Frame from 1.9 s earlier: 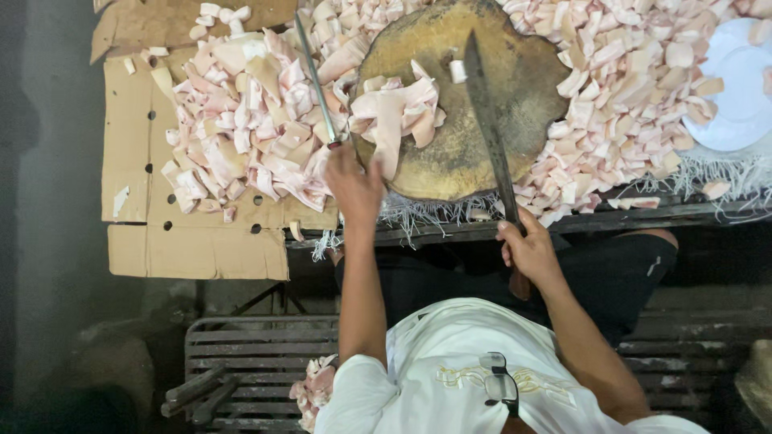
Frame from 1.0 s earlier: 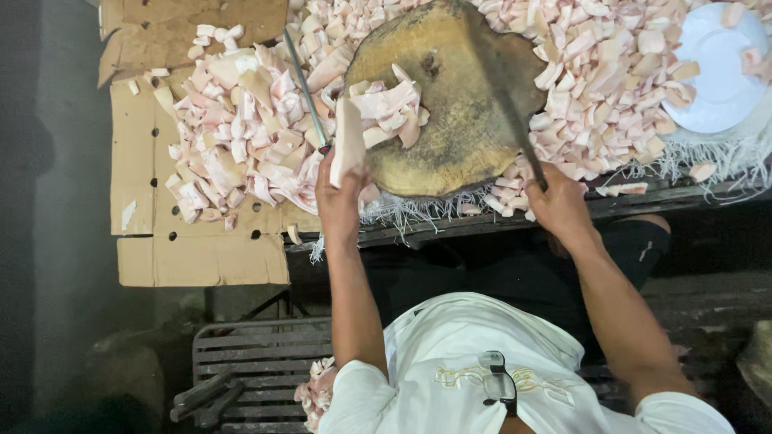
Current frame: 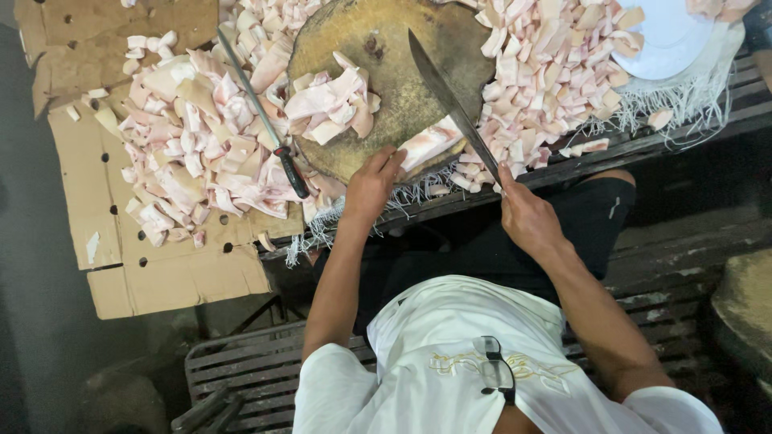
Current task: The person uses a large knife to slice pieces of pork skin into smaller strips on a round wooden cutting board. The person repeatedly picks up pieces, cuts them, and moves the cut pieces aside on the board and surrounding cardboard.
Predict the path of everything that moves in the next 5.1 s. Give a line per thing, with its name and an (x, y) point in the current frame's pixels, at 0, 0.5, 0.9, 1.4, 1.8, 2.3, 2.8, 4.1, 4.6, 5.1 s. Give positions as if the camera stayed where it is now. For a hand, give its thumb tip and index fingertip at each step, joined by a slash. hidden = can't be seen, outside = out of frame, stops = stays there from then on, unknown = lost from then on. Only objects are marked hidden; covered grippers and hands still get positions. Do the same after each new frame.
large knife: (463, 121) (461, 122) (527, 82) (510, 85) (455, 118) (444, 132) (439, 124) (430, 137) (431, 150) (464, 131)
thick pork skin strip: (428, 143) (434, 140) (430, 141) (429, 137) (429, 137) (427, 141) (426, 137) (412, 135) hidden hidden
left hand: (398, 173)/(401, 153) (394, 172)/(403, 152) (395, 169)/(404, 150) (395, 168)/(407, 148) (395, 165)/(408, 146) (399, 162)/(412, 142) (403, 161)/(415, 142) (409, 157)/(412, 142) (312, 124)/(292, 88) (302, 115)/(296, 109)
right hand: (505, 196)/(503, 163) (515, 194)/(512, 163) (536, 186)/(550, 155) (535, 189)/(546, 159) (504, 199)/(499, 164) (498, 204)/(490, 170) (496, 203)/(490, 168) (486, 212)/(482, 176) (497, 211)/(497, 191) (512, 193)/(514, 164)

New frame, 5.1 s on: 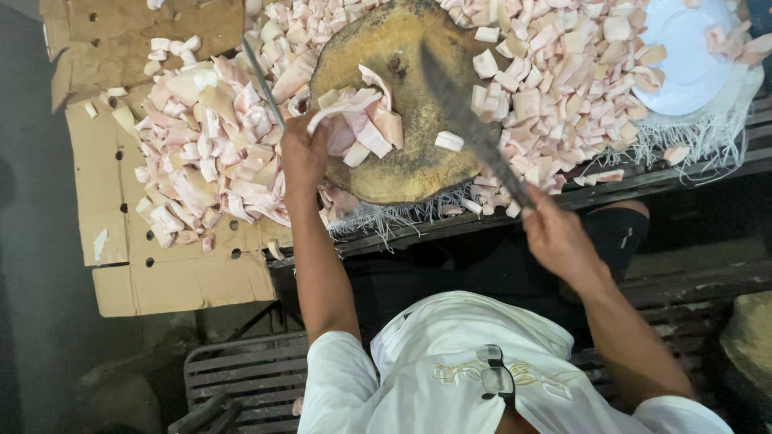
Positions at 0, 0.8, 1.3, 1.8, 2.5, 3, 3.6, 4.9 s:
large knife: (482, 147) (506, 139) (492, 126) (542, 109) (472, 142) (460, 146) (460, 146) (492, 136)
wide pink pork skin strip: (340, 110) (450, 150) (443, 161) (451, 157) (446, 153) (444, 157) (442, 151) hidden
left hand: (324, 124)/(318, 117) (418, 184)/(432, 160) (393, 188)/(406, 171) (403, 178)/(417, 163) (410, 172)/(420, 160) (414, 169)/(425, 157) (417, 167)/(426, 157) (387, 144)/(389, 111)
right hand: (528, 210)/(530, 182) (536, 201)/(541, 166) (534, 213)/(539, 181) (550, 208)/(563, 181) (520, 220)/(517, 184) (517, 215)/(516, 184) (509, 225)/(503, 188) (530, 210)/(527, 179)

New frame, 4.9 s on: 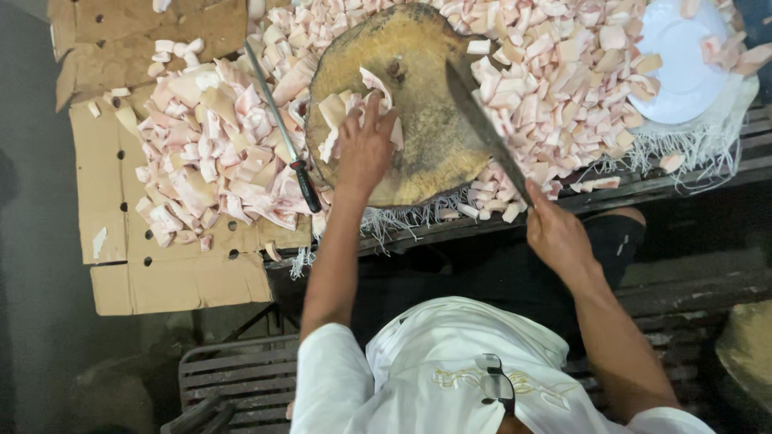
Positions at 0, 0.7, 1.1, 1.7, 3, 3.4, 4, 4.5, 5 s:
large knife: (495, 142) (501, 133) (502, 127) (471, 181) (516, 154) (517, 139) (499, 138) (475, 158) (473, 149)
long thin pork skin strip: (381, 111) (341, 87) (439, 126) (434, 115) (427, 111) (458, 149) (452, 158) (449, 166) (450, 158)
flat pale pork skin strip: hidden hidden hidden (352, 154) (363, 132) stops
left hand: (392, 148)/(395, 115) (348, 101)/(345, 84) (422, 178)/(423, 166) (363, 149)/(358, 138) (426, 157)/(422, 119) (442, 174)/(449, 150) (439, 186)/(439, 150) (416, 187)/(423, 173) (424, 181)/(431, 166)
right hand: (531, 215)/(529, 185) (534, 197)/(533, 162) (535, 201)/(537, 168) (526, 246)/(517, 212) (540, 238)/(547, 202) (546, 218)/(555, 186) (533, 218)/(535, 185) (518, 230)/(516, 195) (517, 227)/(516, 191)

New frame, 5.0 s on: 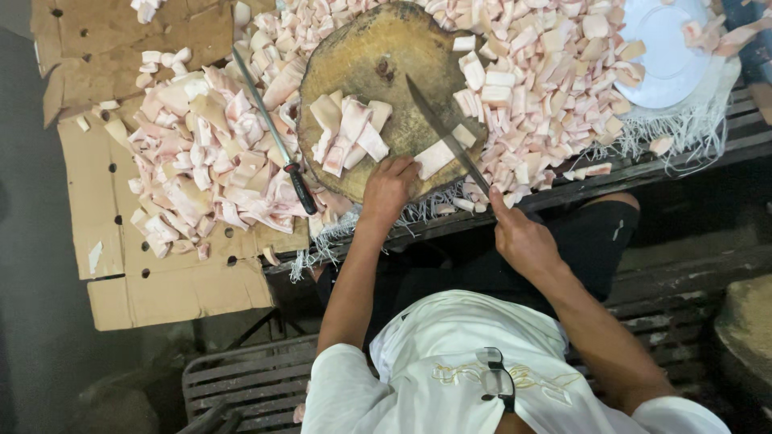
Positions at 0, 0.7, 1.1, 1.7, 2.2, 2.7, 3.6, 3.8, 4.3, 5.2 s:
large knife: (456, 147) (457, 147) (444, 166) (452, 179) (481, 123) (484, 127) (478, 139) (518, 105) (482, 126) (456, 132)
flat pale pork skin strip: (346, 135) (346, 135) (346, 135) (350, 128) (343, 142) (421, 129) (436, 161) stops
left hand: (410, 182)/(416, 166) (409, 175)/(416, 164) (404, 172)/(400, 160) (356, 162)/(334, 132) (342, 163)/(334, 139) (402, 163)/(412, 128) (401, 196)/(410, 180) (403, 188)/(412, 173) (405, 187)/(416, 172) (406, 183)/(420, 167)
right hand: (504, 221)/(501, 186) (503, 224)/(497, 189) (498, 230)/(494, 200) (510, 246)/(504, 212) (521, 180)/(517, 148) (519, 186)/(517, 153) (517, 217)/(515, 181) (544, 203)/(558, 174) (524, 213)/(527, 180) (510, 222)/(508, 193)

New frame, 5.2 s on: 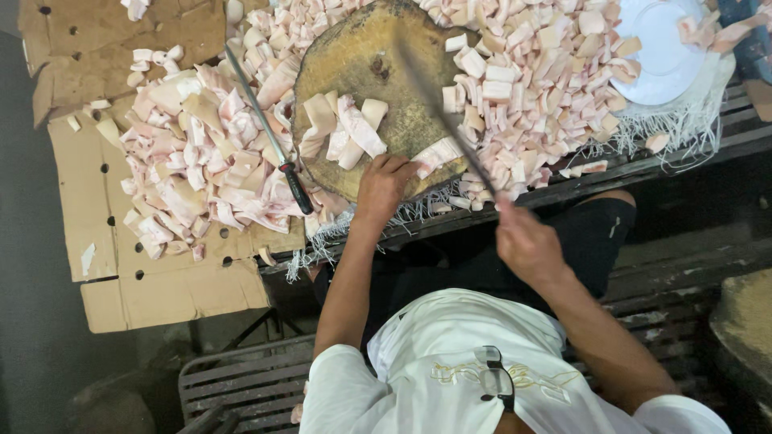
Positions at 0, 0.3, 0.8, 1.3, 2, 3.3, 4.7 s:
large knife: (454, 130) (463, 130) (436, 150) (425, 164) (471, 123) (484, 129) (474, 128)
flat pale pork skin strip: (435, 157) (425, 164) (420, 163) (417, 167) hidden hidden hidden
pink fatty pork skin strip: (362, 128) (362, 128) (362, 128) (362, 128) (363, 109) (427, 148) (429, 153)
left hand: (403, 181)/(417, 166) (406, 178)/(413, 165) (404, 177)/(409, 170) (398, 175)/(399, 164) (372, 134)/(363, 120) (417, 165)/(410, 152) (413, 171)/(408, 150)
right hand: (507, 220)/(506, 191) (509, 217)/(510, 184) (492, 233)/(485, 197) (485, 241)/(477, 205) (509, 201)/(511, 167) (519, 197)/(519, 163) (517, 209)/(518, 178)

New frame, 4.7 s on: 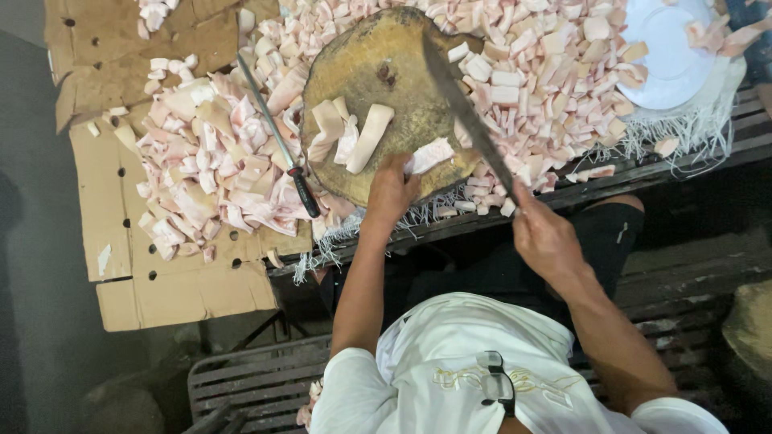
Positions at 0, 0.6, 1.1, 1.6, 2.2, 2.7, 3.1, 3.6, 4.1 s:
large knife: (476, 130) (470, 127) (452, 147) (439, 159) (457, 173) (519, 84) (500, 131) (484, 121) (537, 109)
tan pork skin strip: (369, 135) (369, 135) (369, 135) (369, 135) (370, 133) (378, 132) (451, 154) (444, 164) (440, 164)
left hand: (415, 173)/(410, 152) (420, 170)/(413, 148) (423, 170)/(412, 147) (416, 178)/(403, 155) (364, 163)/(350, 146) (379, 131)/(379, 126) (422, 185)/(424, 173) (398, 198)/(410, 179) (402, 191)/(413, 180)
right hand: (519, 212)/(520, 181) (515, 213)/(518, 181) (499, 225)/(495, 190) (496, 233)/(488, 198) (522, 236)/(511, 206) (542, 148)/(545, 109) (529, 206)/(534, 172) (525, 216)/(528, 197) (545, 208)/(558, 187)

